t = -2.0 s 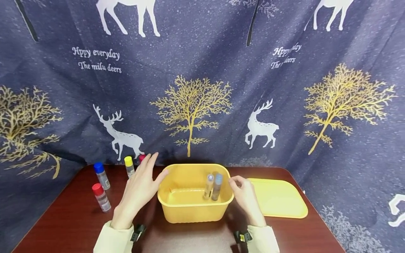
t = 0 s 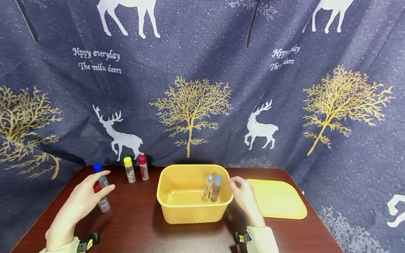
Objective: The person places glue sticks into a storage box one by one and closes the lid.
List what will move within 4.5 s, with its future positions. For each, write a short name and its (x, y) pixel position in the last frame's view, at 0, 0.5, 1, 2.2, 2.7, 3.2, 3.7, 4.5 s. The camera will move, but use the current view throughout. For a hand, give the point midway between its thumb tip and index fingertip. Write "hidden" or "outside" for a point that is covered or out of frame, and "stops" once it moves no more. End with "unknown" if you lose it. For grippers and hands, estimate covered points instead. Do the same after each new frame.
red-capped glue stick: (102, 200) (102, 200) (100, 198) (102, 197) (110, 191) (117, 185) (128, 179) (137, 179)
left hand: (110, 179) (105, 185) (100, 187) (101, 188) (110, 183) (119, 178) (128, 174) (136, 175)

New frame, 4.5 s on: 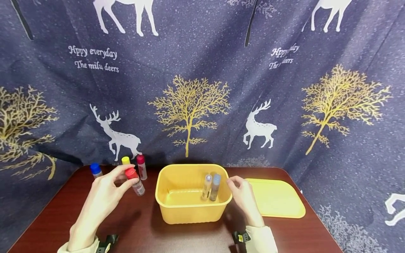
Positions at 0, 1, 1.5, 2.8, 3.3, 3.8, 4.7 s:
red-capped glue stick: (135, 182) (161, 173) (178, 171) (196, 178) (197, 183) (199, 186) (199, 187)
left hand: (134, 175) (164, 165) (184, 163) (200, 173) (199, 178) (200, 180) (209, 175)

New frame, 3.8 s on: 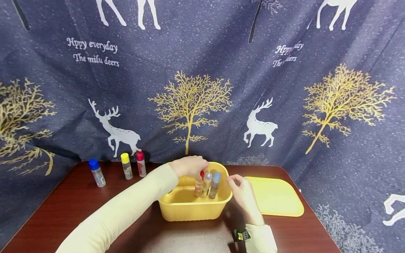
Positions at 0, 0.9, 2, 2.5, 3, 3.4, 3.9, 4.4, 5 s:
left hand: (200, 178) (209, 174) (179, 148) (158, 155) (144, 157) (137, 157) (121, 158) (110, 160) (98, 161)

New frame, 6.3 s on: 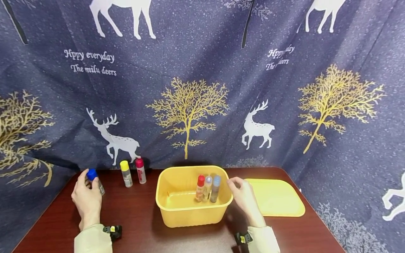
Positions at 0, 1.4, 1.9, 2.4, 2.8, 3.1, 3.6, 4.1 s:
blue-capped glue stick: (97, 181) (97, 175) (102, 171) (113, 165) (128, 163) (137, 163) (139, 163) (150, 166)
left hand: (88, 174) (88, 165) (93, 161) (104, 156) (119, 155) (128, 155) (134, 156) (145, 157)

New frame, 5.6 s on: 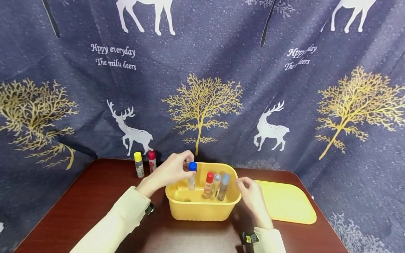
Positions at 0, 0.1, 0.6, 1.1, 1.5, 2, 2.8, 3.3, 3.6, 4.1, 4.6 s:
blue-capped glue stick: (192, 176) (192, 176) (195, 177) (197, 178) (199, 182) stops
left hand: (192, 169) (193, 169) (198, 170) (200, 172) (202, 175) (203, 177) (205, 177) (208, 171) (200, 162) (175, 157) (160, 154)

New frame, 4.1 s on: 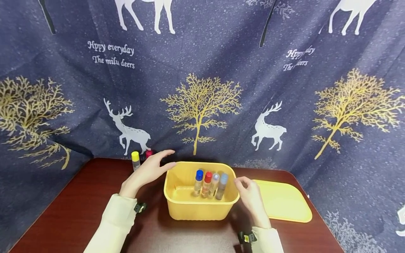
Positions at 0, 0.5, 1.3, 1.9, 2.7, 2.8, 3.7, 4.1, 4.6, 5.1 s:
yellow-capped glue stick: (136, 161) (136, 161) (136, 161) (139, 165) (138, 164) (138, 164) (138, 159) (139, 154) (150, 151) (168, 157)
left hand: (174, 157) (159, 154) (141, 152) (137, 155) (135, 156) (134, 157) (132, 150) (133, 146) (144, 144) (163, 150)

